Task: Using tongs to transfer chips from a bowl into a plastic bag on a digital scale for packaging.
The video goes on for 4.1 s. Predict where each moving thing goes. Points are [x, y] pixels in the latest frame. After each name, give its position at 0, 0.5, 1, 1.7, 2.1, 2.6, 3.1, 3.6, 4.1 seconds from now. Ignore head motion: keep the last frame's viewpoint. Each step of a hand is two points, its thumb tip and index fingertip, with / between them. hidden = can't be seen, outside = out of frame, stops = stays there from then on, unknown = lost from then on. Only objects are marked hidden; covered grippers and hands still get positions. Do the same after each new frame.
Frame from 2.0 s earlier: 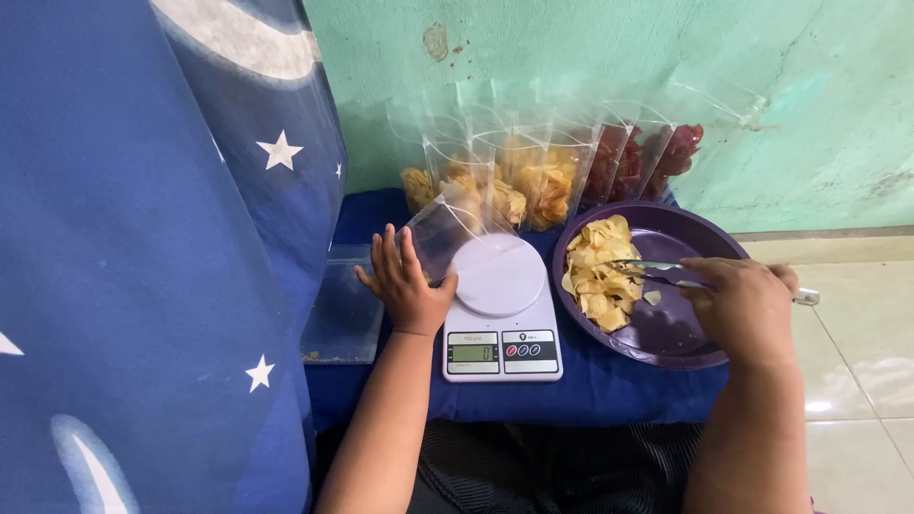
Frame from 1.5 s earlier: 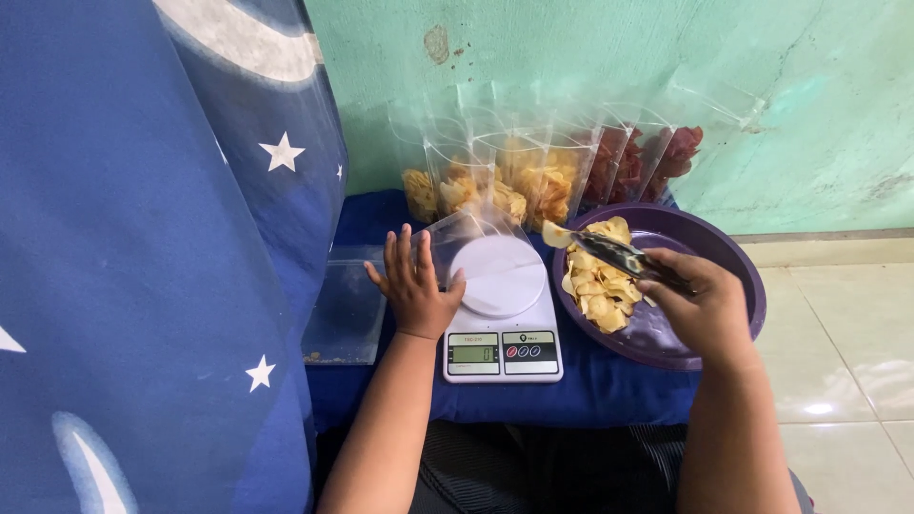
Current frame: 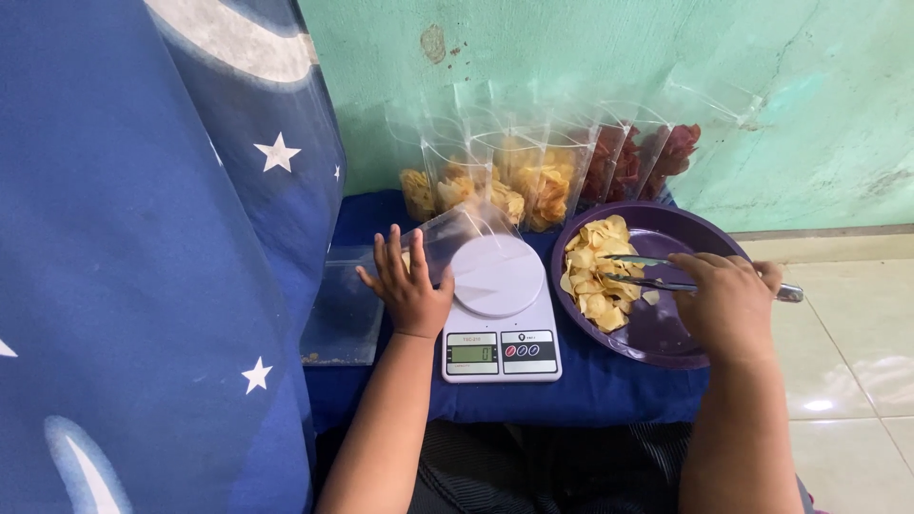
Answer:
metal tongs: [671, 273] [657, 270] [614, 257] [646, 242] [704, 277] [677, 275] [660, 264] [591, 264] [587, 265]
clear zip bag with a few chips: [450, 240] [463, 243] [464, 245] [399, 238] [431, 237] [453, 241] [453, 243] [465, 246] [475, 251]
left hand: [445, 263]/[418, 231] [445, 262]/[425, 234] [446, 264]/[428, 234] [444, 262]/[363, 239] [441, 265]/[402, 233] [442, 266]/[418, 233] [445, 266]/[423, 232] [452, 264]/[432, 232] [464, 273]/[442, 235]
right hand: [682, 299]/[675, 258] [662, 285]/[661, 259] [634, 293]/[642, 264] [654, 286]/[675, 248] [699, 303]/[710, 259] [684, 298]/[679, 263] [670, 286]/[683, 257] [613, 298]/[613, 269] [600, 293]/[606, 269]

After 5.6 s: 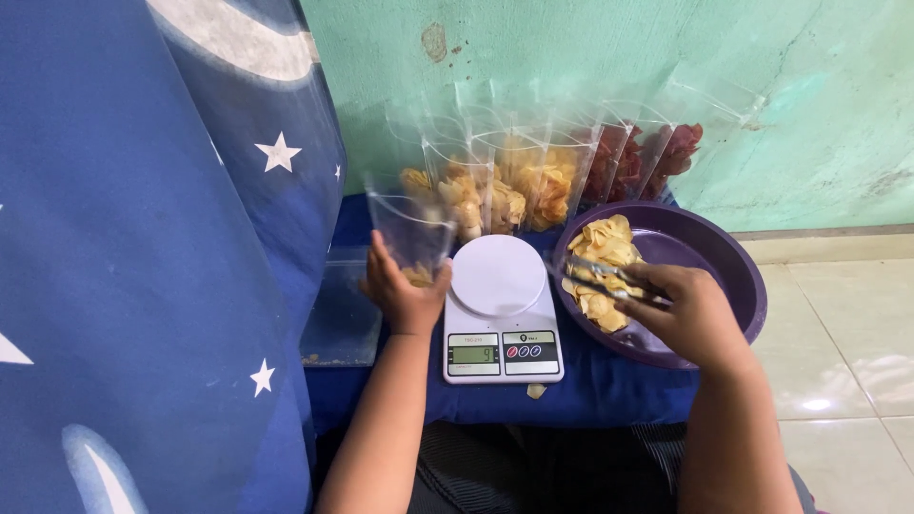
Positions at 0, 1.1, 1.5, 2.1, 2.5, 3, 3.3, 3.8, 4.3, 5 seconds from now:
metal tongs: [611, 281] [610, 365] [602, 373] [601, 369] [631, 277] [587, 269] [619, 241] [682, 275] [688, 305] [655, 267]
clear zip bag with a few chips: [413, 240] [418, 237] [421, 236] [423, 236] [457, 244] [479, 256] [417, 240] [428, 238] [442, 238] [464, 239]
small yellow potato chip: [536, 390] [536, 390] [537, 390] [532, 385] [551, 253] [515, 265] hidden hidden hidden hidden
left hand: [454, 261]/[379, 232] [450, 267]/[383, 234] [451, 265]/[384, 233] [454, 266]/[386, 233] [458, 267]/[418, 232] [471, 273]/[436, 234] [459, 265]/[383, 231] [457, 268]/[389, 231] [451, 268]/[411, 231] [458, 270]/[431, 233]
right hand: [622, 309]/[628, 274] [630, 383]/[605, 355] [636, 378]/[605, 358] [626, 381]/[603, 354] [643, 306]/[649, 267] [594, 303]/[603, 270] [620, 279]/[638, 253] [685, 295]/[689, 261] [691, 332]/[694, 294] [670, 294]/[686, 262]

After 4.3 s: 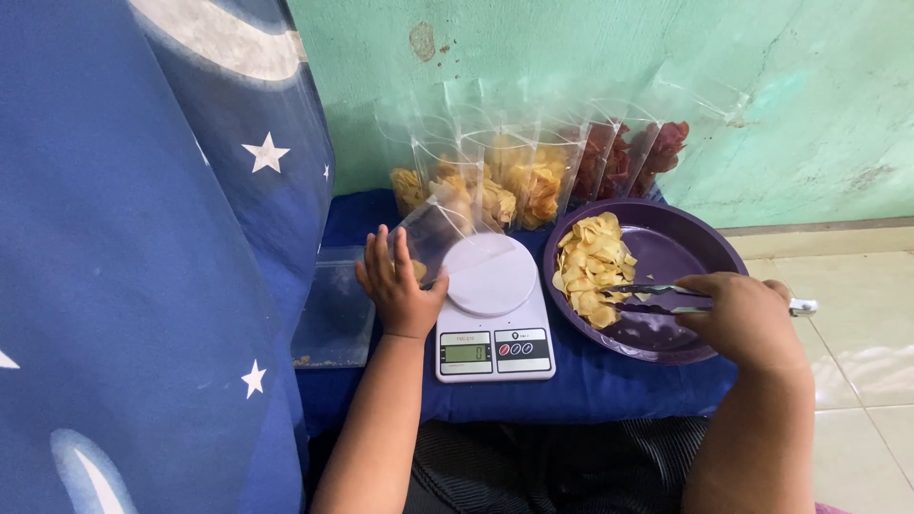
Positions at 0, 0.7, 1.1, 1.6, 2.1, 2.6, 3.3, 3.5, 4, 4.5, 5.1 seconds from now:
metal tongs: [678, 300] [645, 263] [574, 269] [626, 237] [676, 248] [673, 266] [665, 264] [680, 245] [710, 184] [700, 179] [679, 191]
clear zip bag with a few chips: [434, 237] [455, 238] [466, 247] [380, 237] [392, 244] [396, 249] [486, 235] stops
clear bag of red chips: [667, 146] [667, 146] [667, 146] [667, 146] [667, 146] [667, 146] [667, 146] [667, 146] [667, 146] [648, 152] [648, 153]
small yellow potato chip: hidden [581, 241] [511, 245] hidden hidden hidden hidden hidden hidden hidden hidden
left hand: [443, 267]/[402, 230] [450, 269]/[422, 233] [455, 269]/[430, 233] [426, 257]/[349, 236] [440, 261]/[359, 242] [445, 264]/[365, 248] [533, 290]/[436, 222] [468, 272]/[397, 233] [423, 258]/[414, 251] stops
right hand: [681, 326]/[684, 289] [660, 290]/[676, 257] [580, 298]/[590, 266] [623, 275]/[647, 240] [679, 280]/[708, 258] [673, 281]/[706, 270] [664, 283]/[700, 266] [679, 271]/[710, 255] [708, 207]/[727, 194] [705, 202]/[718, 182] [688, 207]/[692, 191]

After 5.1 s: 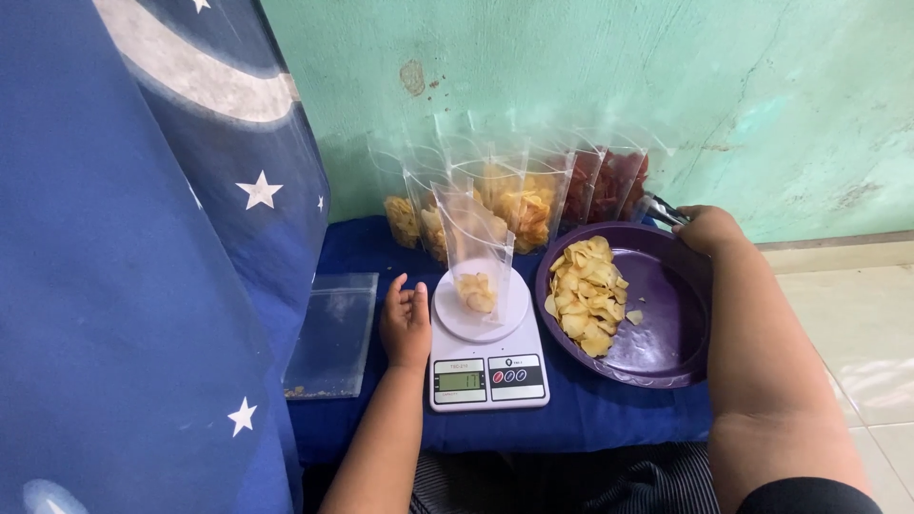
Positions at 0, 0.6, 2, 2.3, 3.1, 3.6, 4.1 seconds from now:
metal tongs: [667, 213] [660, 209] [661, 281] [661, 283] [663, 282] [662, 282] [672, 297]
clear zip bag with a few chips: [478, 258] [478, 258] [478, 258] [478, 258] [478, 259] [414, 265] [439, 275]
left hand: [422, 288]/[408, 279] [422, 287]/[405, 278] [423, 291]/[415, 287] [420, 291]/[416, 288] [518, 309]/[433, 247] [418, 292]/[360, 263] [420, 297]/[390, 263]
right hand: [676, 228]/[679, 211] [666, 219]/[669, 205] [666, 318]/[689, 298] [674, 320]/[692, 299] [682, 317]/[692, 296] [677, 319]/[690, 294] [688, 318]/[686, 282]

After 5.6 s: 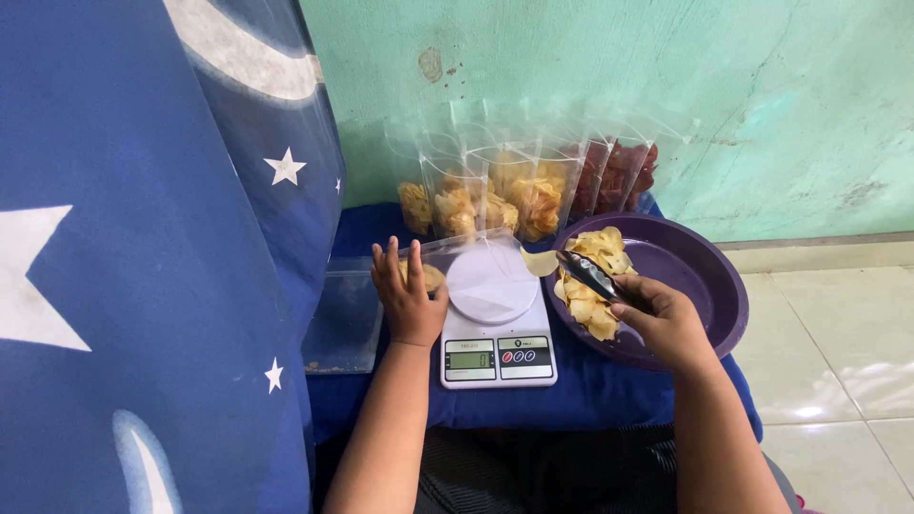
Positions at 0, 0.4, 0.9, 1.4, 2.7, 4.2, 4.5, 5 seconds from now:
metal tongs: [600, 281] [599, 284] [569, 287] [565, 281] [671, 288] [586, 279] [578, 285] [645, 271]
clear zip bag with a few chips: [464, 266] [472, 278] [469, 269] [463, 267] [444, 251] [473, 266] [472, 265] [400, 246]
large yellow potato chip: [540, 263] [541, 276] [511, 264] [507, 262] hidden hidden hidden hidden
left hand: [439, 281]/[417, 242] [444, 282]/[430, 245] [449, 281]/[413, 243] [451, 281]/[409, 242] [437, 275]/[391, 244] [448, 279]/[416, 243] [449, 279]/[415, 243] [435, 274]/[365, 251]
right hand: [613, 312]/[616, 280] [612, 314]/[615, 284] [572, 317]/[580, 281] [570, 314]/[586, 268] [681, 309]/[679, 279] [593, 306]/[606, 280] [589, 315]/[597, 284] [649, 294]/[661, 258]

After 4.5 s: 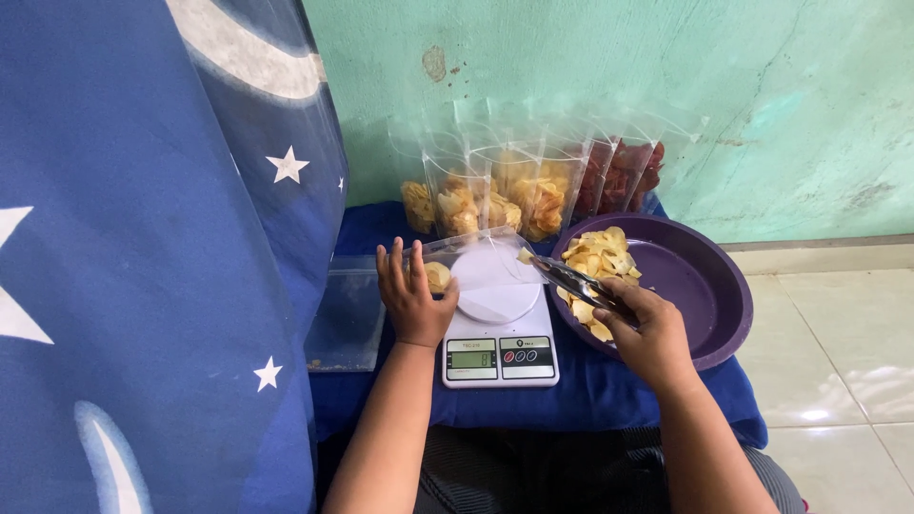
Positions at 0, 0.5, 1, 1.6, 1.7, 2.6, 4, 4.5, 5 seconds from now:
metal tongs: [583, 286] [651, 272] [669, 288] [681, 305] [675, 304] [669, 287] [619, 289] [601, 294] [676, 274]
clear zip bag with a few chips: [476, 264] [403, 244] [449, 253] [455, 254] [457, 255] [471, 260] [489, 271] [487, 271] [436, 246]
thin yellow potato chip: hidden hidden hidden hidden hidden hidden [556, 260] [521, 286] hidden
left hand: [453, 278]/[418, 241] [438, 272]/[369, 249] [442, 276]/[398, 244] [446, 276]/[405, 244] [447, 275]/[405, 244] [449, 275]/[412, 244] [462, 280]/[436, 248] [469, 283]/[433, 245] [450, 278]/[392, 242]
right hand: [593, 315]/[602, 284] [655, 296]/[668, 259] [686, 309]/[676, 272] [694, 329]/[683, 294] [688, 325]/[677, 292] [687, 315]/[690, 289] [630, 317]/[637, 289] [607, 326]/[617, 292] [671, 300]/[699, 275]

